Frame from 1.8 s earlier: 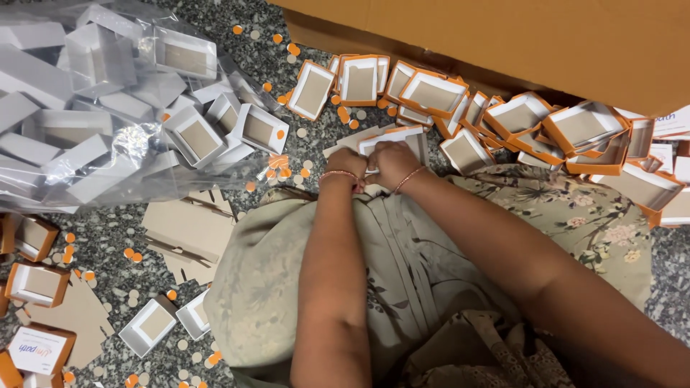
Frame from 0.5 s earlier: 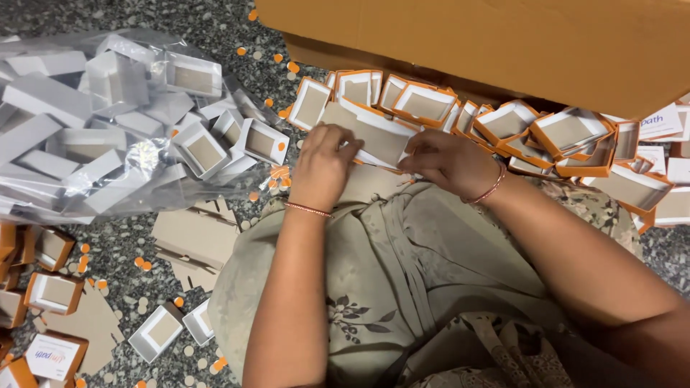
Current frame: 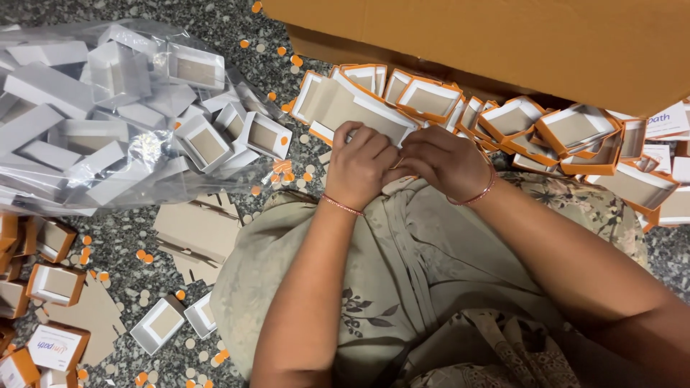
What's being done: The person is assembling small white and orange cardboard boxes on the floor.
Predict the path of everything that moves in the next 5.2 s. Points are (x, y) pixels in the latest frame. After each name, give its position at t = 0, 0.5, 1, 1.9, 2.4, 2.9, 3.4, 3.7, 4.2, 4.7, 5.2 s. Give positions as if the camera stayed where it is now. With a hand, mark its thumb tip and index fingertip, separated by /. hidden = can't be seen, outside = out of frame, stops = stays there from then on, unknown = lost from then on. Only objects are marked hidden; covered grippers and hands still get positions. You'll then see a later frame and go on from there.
white and orange cardboard box: (361, 119) (380, 125) (404, 153) (378, 173) (386, 176) (384, 181) (381, 179) (381, 180) (381, 183) (380, 184) (380, 152)
left hand: (410, 173)/(390, 159) (359, 133)/(338, 95) (385, 150)/(394, 127) (362, 167)/(369, 145) (371, 174)/(370, 150) (372, 177)/(379, 157) (369, 176)/(376, 160) (367, 175)/(363, 150) (369, 177)/(366, 157) (368, 169)/(366, 161) (363, 165)/(354, 167)
right hand: (405, 164)/(405, 154) (408, 148)/(407, 120) (422, 141)/(410, 114) (388, 153)/(384, 152) (392, 157)/(388, 157) (393, 169)/(391, 167) (388, 166)/(388, 165) (390, 166)/(388, 165) (386, 163)/(388, 157) (394, 169)/(388, 168) (375, 192)/(376, 172)

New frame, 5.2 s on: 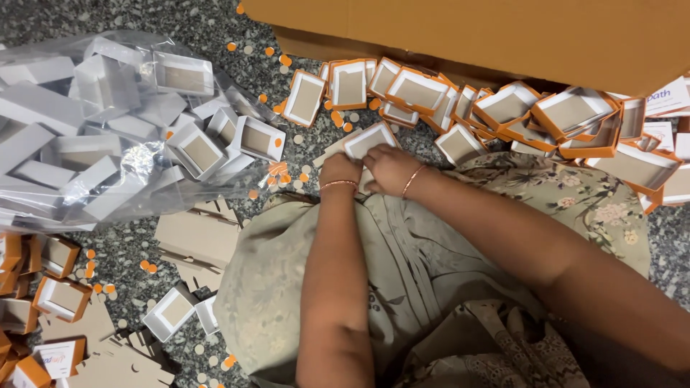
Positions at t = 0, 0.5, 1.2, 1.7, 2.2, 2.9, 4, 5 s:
white and orange cardboard box: (372, 144) (374, 145) (387, 158) (385, 127) (370, 127) (452, 93) (449, 85) (449, 85)
left hand: (356, 159)/(348, 162) (359, 158)/(353, 167) (373, 142)/(379, 126) (362, 162)/(359, 147) (405, 178)/(380, 159) (351, 159)/(323, 123) (345, 160)/(347, 158) (336, 153)/(334, 148)
right hand: (370, 186)/(370, 166) (372, 175)/(368, 169) (403, 160)/(389, 152) (398, 169)/(401, 151) (395, 168)/(396, 151) (448, 112)/(452, 90) (385, 166)/(375, 145) (377, 147)/(369, 130)

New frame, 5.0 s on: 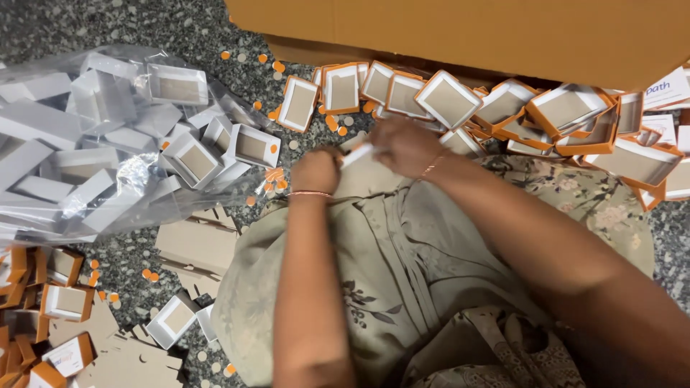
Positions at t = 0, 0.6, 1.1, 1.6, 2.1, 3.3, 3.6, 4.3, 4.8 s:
white and orange cardboard box: (367, 170) (378, 170) (386, 198) (357, 116) (378, 173) (374, 183) (364, 163) (368, 165) (363, 176)
left hand: (338, 163)/(337, 158) (361, 175)/(343, 129) (373, 193)/(367, 133) (324, 189)/(341, 125) (353, 186)/(356, 186) (342, 179)/(348, 181) (350, 172)/(333, 135) (351, 168)/(349, 168) (334, 172)/(335, 170)
right hand: (379, 157)/(371, 141) (417, 139)/(417, 96) (388, 152)/(379, 140) (393, 135)/(403, 127) (393, 141)/(391, 111) (377, 160)/(382, 161) (383, 147)/(384, 139) (368, 210)/(359, 182) (374, 164)/(370, 158)

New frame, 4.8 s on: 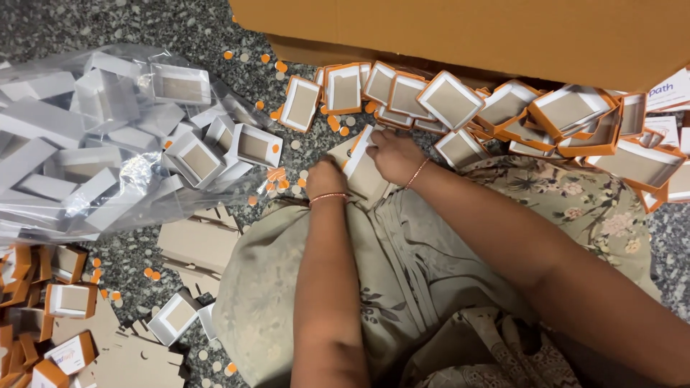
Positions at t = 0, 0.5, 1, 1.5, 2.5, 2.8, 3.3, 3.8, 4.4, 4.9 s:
white and orange cardboard box: (364, 170) (369, 174) (372, 179) (376, 171) (363, 169) (364, 170) (373, 178) (372, 181) (370, 184) (370, 191)
left hand: (336, 166)/(336, 164) (342, 169)/(340, 169) (345, 167)/(344, 174) (358, 200)/(349, 183) (366, 194)/(323, 159) (359, 177)/(327, 160) (358, 171)/(361, 155) (356, 171)/(361, 154) (354, 165)/(357, 156) (357, 172)/(349, 162)

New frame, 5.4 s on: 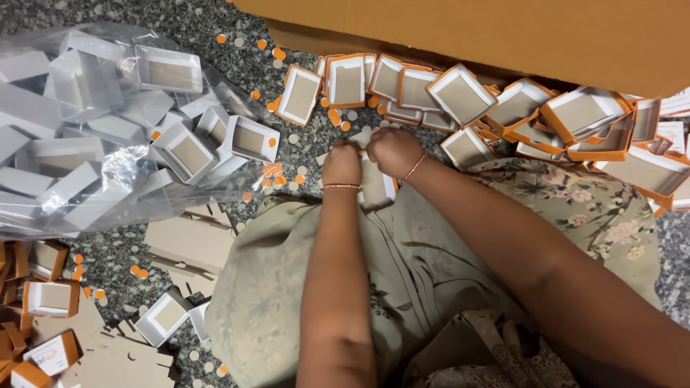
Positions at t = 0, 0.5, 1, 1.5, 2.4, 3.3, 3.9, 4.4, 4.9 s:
white and orange cardboard box: (374, 177) (378, 139) (389, 141) (380, 132) (380, 189) (371, 111) (378, 120) (405, 144) (374, 161)
left hand: (357, 154)/(357, 151) (354, 167)/(349, 161) (364, 158)/(366, 171) (357, 151)/(348, 155) (381, 146)/(389, 133) (428, 179)/(402, 144) (357, 123)/(326, 92) (385, 140)/(400, 123) (358, 149)/(356, 135)
right hand: (382, 156)/(377, 159) (369, 169)/(375, 151) (375, 173)/(379, 159) (379, 173)/(369, 165) (416, 193)/(413, 183) (422, 170)/(416, 154) (405, 162)/(405, 130) (418, 133)/(405, 110) (388, 142)/(379, 136)

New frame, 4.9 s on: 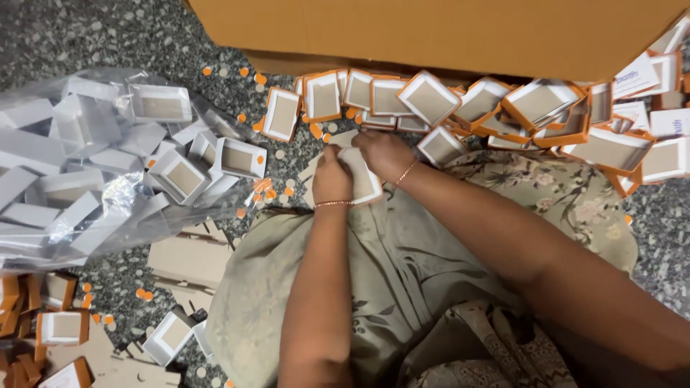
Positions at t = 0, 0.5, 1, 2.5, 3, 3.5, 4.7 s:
white and orange cardboard box: (356, 172) (365, 175) (362, 180) (353, 155) (362, 152) (365, 183) (349, 133)
left hand: (339, 162)/(335, 149) (347, 170)/(346, 152) (352, 174)/(355, 156) (340, 164)/(337, 167) (346, 169)/(353, 181) (349, 152)/(355, 138) (386, 174)/(361, 166)
right hand: (366, 152)/(358, 148) (368, 151)/(363, 152) (372, 165)/(369, 165) (362, 168)/(358, 153) (364, 186)/(361, 183) (396, 166)/(373, 163) (383, 162)/(387, 146)

